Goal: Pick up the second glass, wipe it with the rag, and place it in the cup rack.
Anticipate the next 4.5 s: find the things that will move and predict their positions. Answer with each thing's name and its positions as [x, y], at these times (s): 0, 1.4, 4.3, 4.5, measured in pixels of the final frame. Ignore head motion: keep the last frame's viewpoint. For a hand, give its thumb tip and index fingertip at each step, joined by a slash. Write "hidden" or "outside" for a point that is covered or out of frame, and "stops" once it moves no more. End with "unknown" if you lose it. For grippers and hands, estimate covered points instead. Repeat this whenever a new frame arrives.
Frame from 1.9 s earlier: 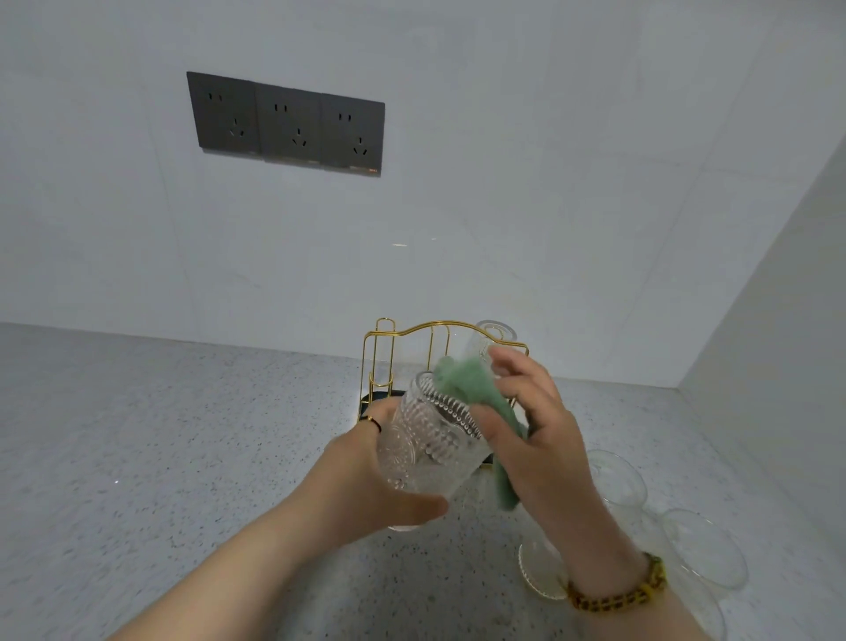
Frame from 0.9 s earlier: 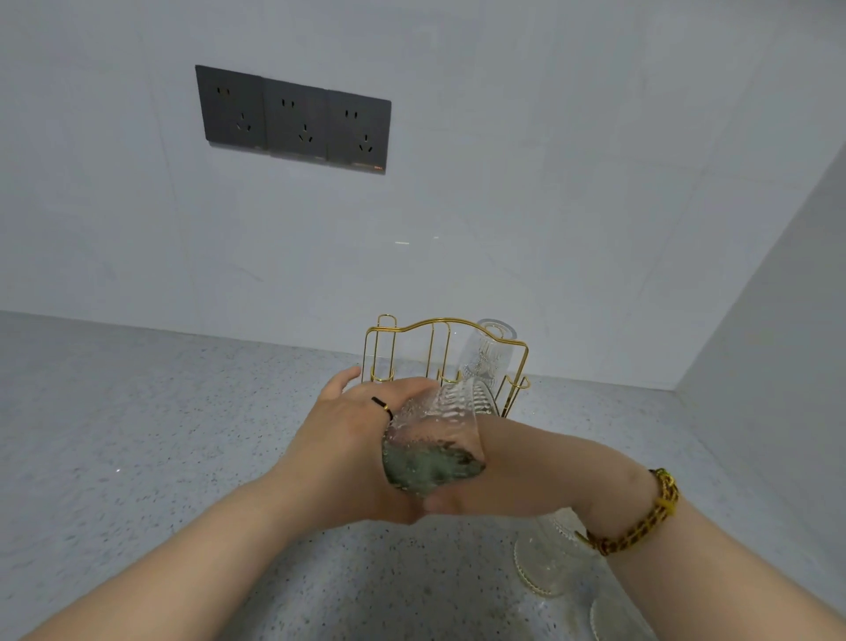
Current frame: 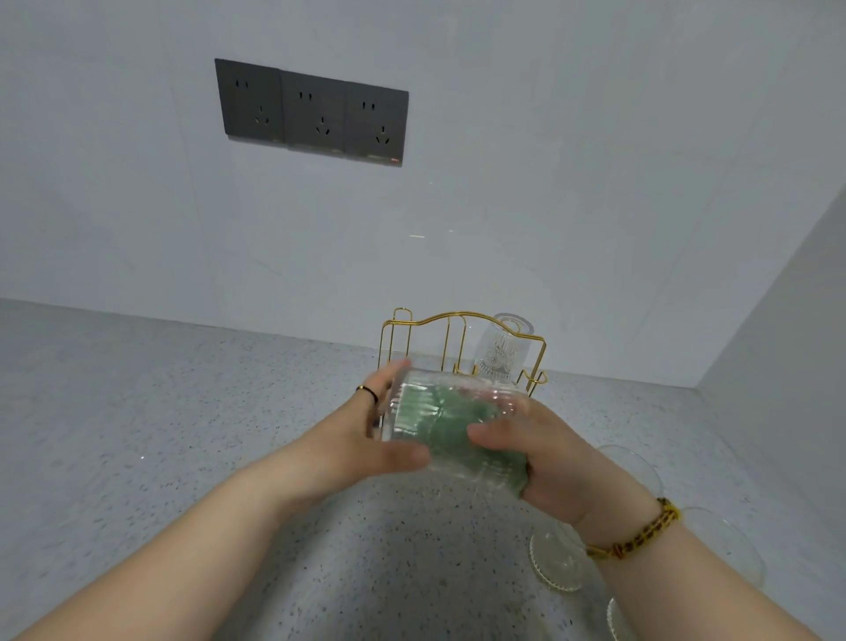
clear embossed drinking glass: [452, 428] [464, 417] [444, 374] [408, 369]
green and pink rag: [457, 432] [470, 419] hidden [459, 455]
left hand: [449, 459]/[437, 362] [445, 472]/[420, 346] [482, 431]/[441, 362] [457, 412]/[408, 356]
right hand: [459, 458]/[417, 410] [467, 420]/[436, 397] unknown

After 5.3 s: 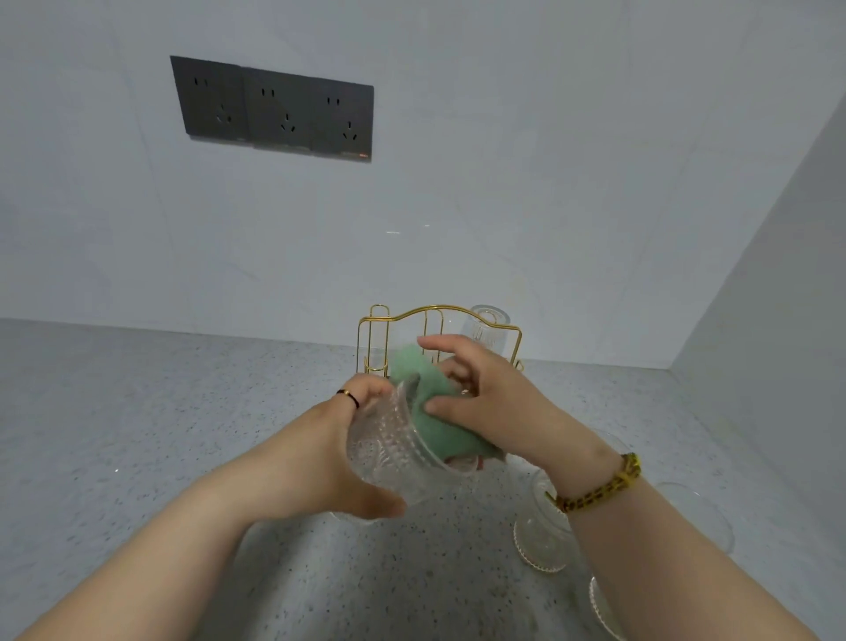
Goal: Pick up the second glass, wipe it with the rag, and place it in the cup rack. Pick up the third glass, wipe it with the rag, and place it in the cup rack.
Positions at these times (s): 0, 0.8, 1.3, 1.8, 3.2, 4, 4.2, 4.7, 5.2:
clear embossed drinking glass: [407, 447] [393, 450] [395, 437] [392, 422] [435, 385] [509, 360] [500, 381] [507, 396] [510, 389]
green and pink rag: [436, 407] [435, 404] [442, 405] [445, 422] [553, 454] [580, 465] [578, 468] [585, 482] [637, 516]
left hand: [414, 508]/[409, 394] [362, 503]/[402, 418] [400, 522]/[405, 404] [407, 472]/[377, 383] [443, 423]/[429, 320] [524, 374]/[527, 303] [518, 396]/[527, 331] [526, 411]/[531, 342] [546, 507]/[535, 431]
right hand: [417, 394]/[405, 346] [413, 392]/[430, 404] [424, 386]/[440, 397] [422, 394]/[433, 422] [573, 438]/[539, 410] [573, 441]/[567, 427] [571, 446]/[568, 437] [579, 459]/[575, 452] [636, 491]/[630, 482]

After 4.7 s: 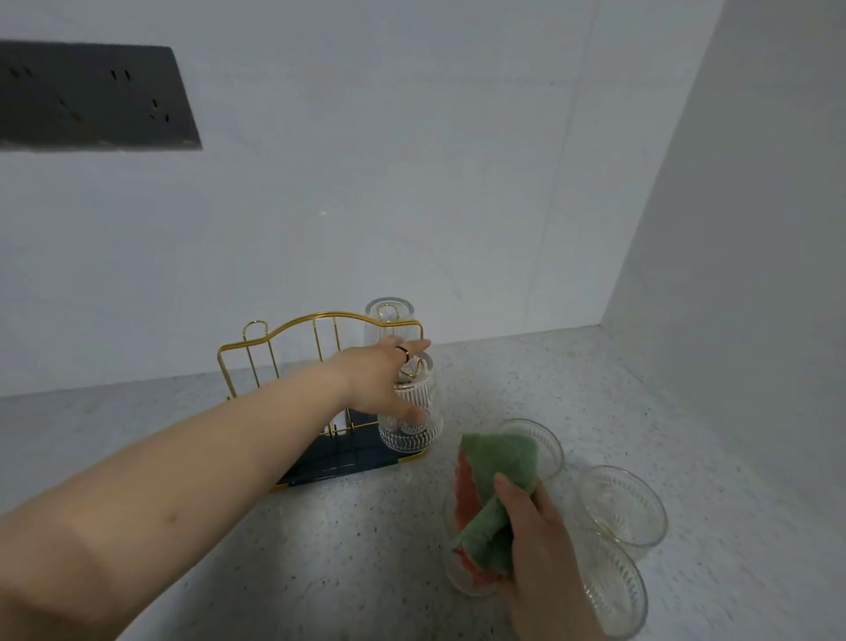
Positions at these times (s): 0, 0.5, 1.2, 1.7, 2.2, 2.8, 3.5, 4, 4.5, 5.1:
clear embossed drinking glass: [464, 555] [464, 555] [480, 535] [451, 555] [298, 545] [175, 525] [174, 494] [228, 460] [203, 482] [188, 499]
green and pink rag: [492, 500] [545, 539] [579, 570] [598, 614] [393, 538] [234, 456] [207, 474] [266, 443] [298, 449] [206, 484]
left hand: [428, 418]/[430, 333] [455, 534]/[439, 441] [501, 598]/[468, 486] [476, 602]/[437, 499] [321, 548]/[328, 536] [58, 585]/[185, 411] [167, 514]/[207, 427] [160, 459]/[186, 410] [171, 478]/[258, 476] [204, 498]/[244, 471]
right hand: [484, 472]/[476, 465] [543, 505]/[533, 499] [578, 537]/[561, 520] [595, 567]/[578, 563] [382, 503]/[369, 490] [194, 441]/[173, 411] [135, 475]/[213, 372] [178, 448]/[259, 358] [279, 436]/[220, 439] [154, 492]/[215, 371]

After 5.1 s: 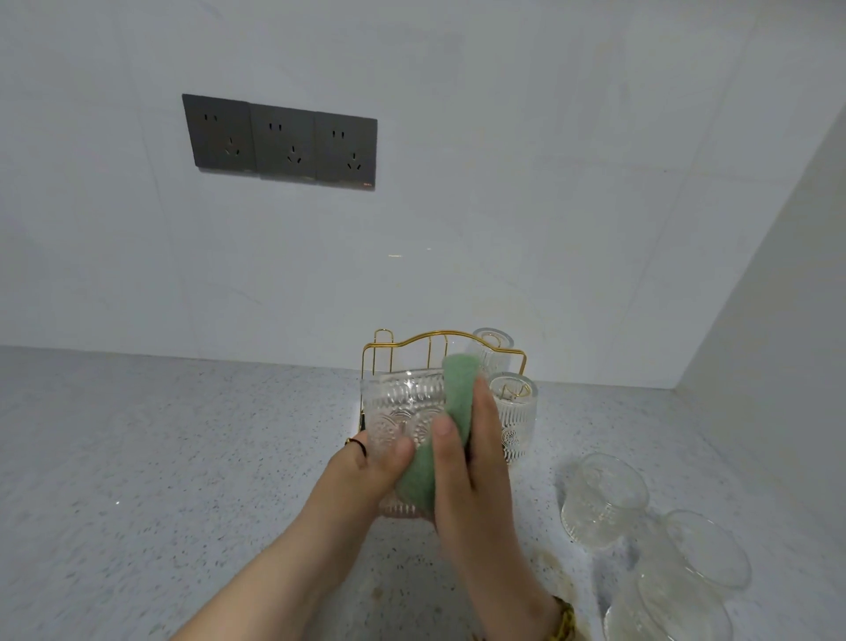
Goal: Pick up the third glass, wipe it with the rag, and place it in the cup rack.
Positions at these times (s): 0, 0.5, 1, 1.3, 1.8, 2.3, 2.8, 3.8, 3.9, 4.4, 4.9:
clear embossed drinking glass: [410, 440] [418, 436] [409, 445] [419, 436] [416, 434] [421, 431] [431, 415] [421, 421] [413, 424] [409, 461] [398, 457]
green and pink rag: [447, 426] [466, 429] [463, 434] [466, 435] [467, 433] [460, 424] [478, 427] [460, 432] [446, 430] [485, 421] [425, 483]
left hand: [442, 435]/[435, 432] [408, 425]/[387, 396] [427, 449]/[461, 434] [422, 406]/[399, 377] [415, 401]/[450, 420] [402, 409]/[410, 411] [392, 371]/[423, 381] [415, 403]/[425, 404] [416, 403]/[447, 419] [440, 494]/[413, 422] [410, 547]/[416, 413]
right hand: [433, 419]/[445, 354] [451, 396]/[446, 371] [445, 405]/[426, 392] [444, 405]/[449, 377] [455, 415]/[428, 390] [433, 415]/[452, 359] [465, 397]/[442, 387] [443, 410]/[446, 372] [426, 420]/[444, 354] [487, 398]/[463, 388] [413, 454]/[411, 493]

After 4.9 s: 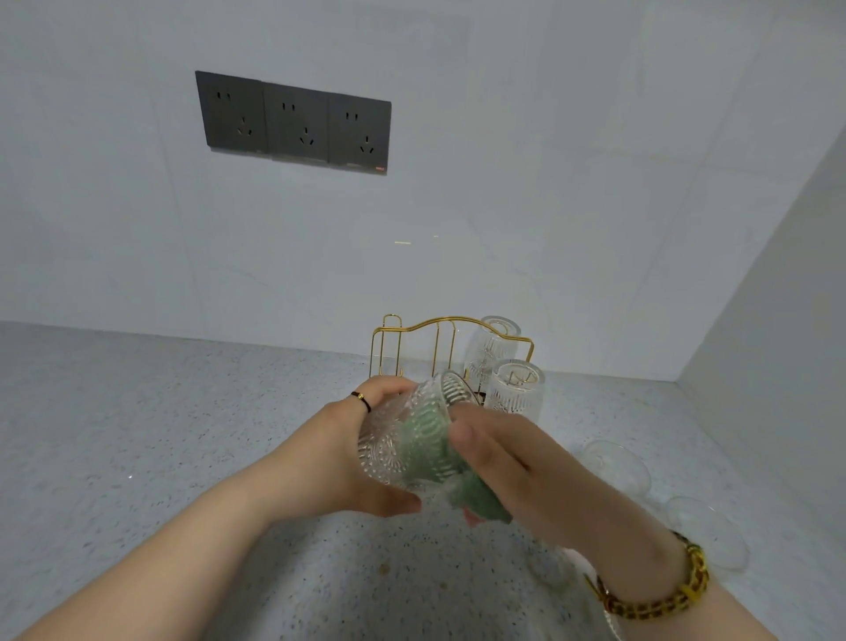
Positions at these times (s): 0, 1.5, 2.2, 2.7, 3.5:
clear embossed drinking glass: [416, 434] [426, 432] [434, 420] [423, 428] [416, 442]
green and pink rag: [447, 456] [427, 432] [436, 410] [428, 424] [420, 439]
left hand: [428, 518]/[434, 391] [414, 423]/[426, 396] [431, 452]/[423, 389] [408, 413]/[422, 416] [425, 472]/[425, 418]
right hand: [439, 426]/[430, 467] [401, 463]/[371, 418] [421, 427]/[393, 398] [403, 458]/[375, 420] [405, 464]/[389, 451]

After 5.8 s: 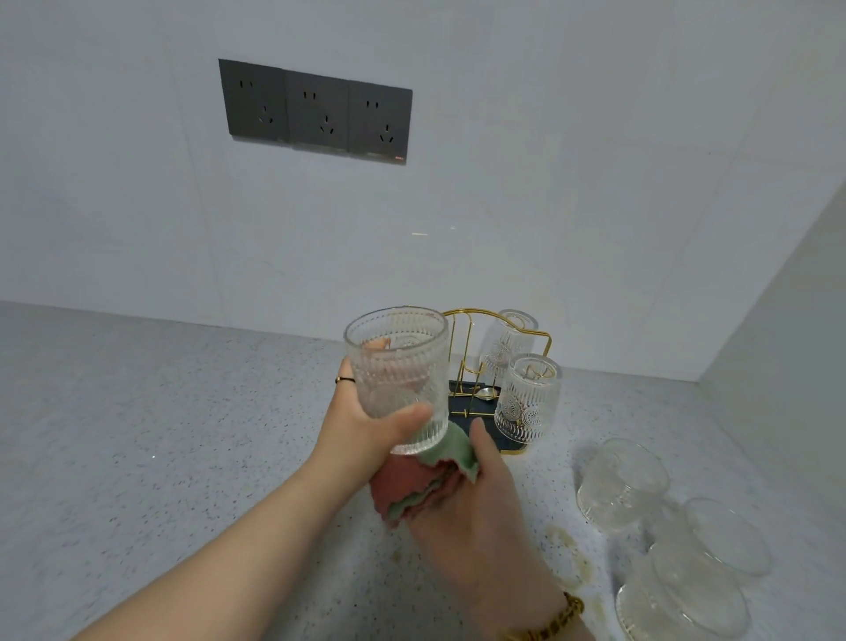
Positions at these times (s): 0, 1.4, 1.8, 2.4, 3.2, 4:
clear embossed drinking glass: [400, 378] [405, 424] [423, 449] [419, 449] [415, 444] [382, 385]
green and pink rag: [423, 473] [459, 456] [447, 421] [436, 417] [462, 465] [474, 458]
left hand: [449, 415]/[399, 365] [432, 468]/[400, 374] [431, 512]/[435, 397] [431, 487]/[431, 410] [436, 498]/[416, 392] [385, 390]/[357, 346]
right hand: [464, 414]/[418, 418] [417, 406]/[413, 428] [418, 389]/[436, 400] [404, 388]/[429, 404] [427, 424]/[425, 436] [494, 407]/[454, 414]

